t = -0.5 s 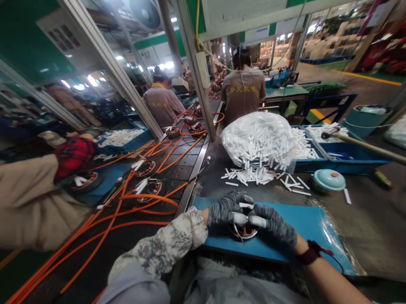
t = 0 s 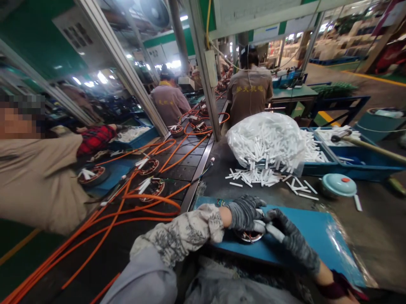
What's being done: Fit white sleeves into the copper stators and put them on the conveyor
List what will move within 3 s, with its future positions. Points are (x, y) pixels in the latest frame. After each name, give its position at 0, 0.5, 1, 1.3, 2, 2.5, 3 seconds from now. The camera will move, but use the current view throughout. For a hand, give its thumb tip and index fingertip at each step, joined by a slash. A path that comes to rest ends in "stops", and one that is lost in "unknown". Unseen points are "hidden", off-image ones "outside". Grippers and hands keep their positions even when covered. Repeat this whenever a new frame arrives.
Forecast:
copper stator with white sleeves and orange cable: (249, 225) (242, 213) (238, 203) (238, 204) (237, 200) stops
left hand: (261, 232)/(262, 216) (247, 235)/(250, 209) (243, 216)/(242, 199) (244, 219)/(246, 206) (246, 213)/(247, 199) (241, 209)/(245, 200) (244, 207)/(248, 199)
right hand: (266, 224)/(265, 221) (278, 204)/(276, 200) (296, 193)/(296, 192) (298, 194)/(298, 193) (272, 213)/(269, 209) (254, 212)/(257, 225) (257, 205)/(257, 213)

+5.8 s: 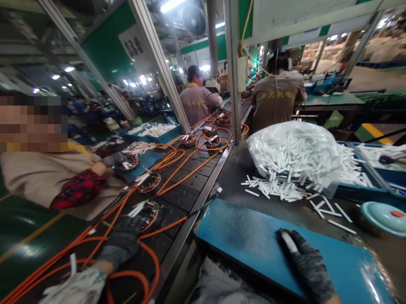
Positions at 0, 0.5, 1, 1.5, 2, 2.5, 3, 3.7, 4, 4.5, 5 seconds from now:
copper stator with white sleeves and orange cable: hidden hidden (237, 223) (257, 223) (257, 225) (258, 226) (258, 230) (264, 233) (264, 233) (267, 234) (252, 218)
right hand: (281, 235)/(279, 232) (279, 234)/(276, 232) (252, 249)/(251, 222) (268, 229)/(258, 217) (259, 227)/(258, 231) (264, 230)/(263, 214) (289, 240)/(283, 231) (266, 236)/(259, 231) (266, 237)/(262, 236) (279, 240)/(280, 232) (285, 224)/(281, 220)

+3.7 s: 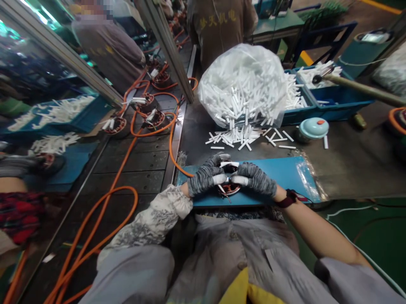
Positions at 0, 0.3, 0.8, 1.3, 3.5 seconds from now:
copper stator with white sleeves and orange cable: (229, 179) (229, 179) (233, 179) (219, 170) (216, 166)
left hand: (228, 175)/(234, 160) (229, 179)/(228, 183) (243, 181)/(240, 173) (224, 185)/(226, 167) (220, 180)/(227, 171)
right hand: (232, 180)/(227, 179) (233, 181)/(231, 181) (244, 178)/(244, 172) (248, 164)/(245, 161) (227, 172)/(225, 189)

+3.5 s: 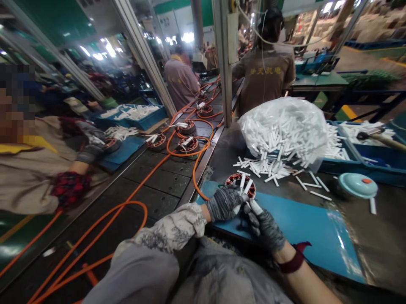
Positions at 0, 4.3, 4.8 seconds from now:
copper stator with white sleeves and orange cable: (240, 191) (175, 144) (175, 144)
left hand: (241, 206)/(249, 199) (226, 212)/(230, 193) unknown
right hand: (252, 200)/(245, 218) (241, 200)/(229, 192) (243, 194)/(236, 196)

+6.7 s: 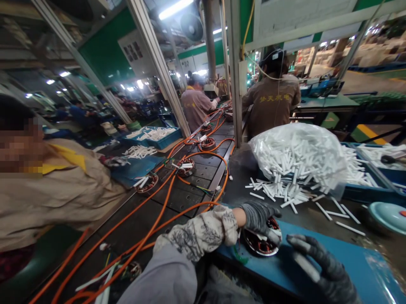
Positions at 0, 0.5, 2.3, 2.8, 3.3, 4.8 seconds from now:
copper stator with white sleeves and orange cable: (262, 235) (261, 237) (260, 233) (257, 223) (249, 219) (249, 218)
left hand: (278, 242)/(283, 218) (266, 231)/(265, 224) (272, 241)/(275, 234) (246, 226)/(249, 216) (249, 238)/(253, 226) (219, 185)/(220, 184)
right hand: (293, 257)/(286, 240) (281, 239)/(272, 227) (282, 239)/(283, 235) (266, 250)/(265, 245) unknown

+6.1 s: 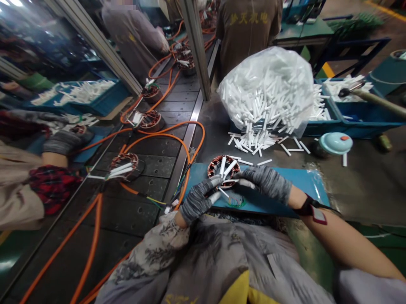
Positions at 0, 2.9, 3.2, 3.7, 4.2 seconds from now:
copper stator with white sleeves and orange cable: (224, 171) (220, 174) (220, 176) (217, 176) (217, 178)
left hand: (219, 192)/(223, 180) (237, 193)/(235, 172) (200, 203)/(199, 185) (153, 194)/(159, 182) (151, 184)/(177, 185)
right hand: (236, 180)/(234, 184) (238, 179)/(232, 166) (228, 179)/(221, 170) (225, 179)/(219, 174) (231, 176)/(224, 165)

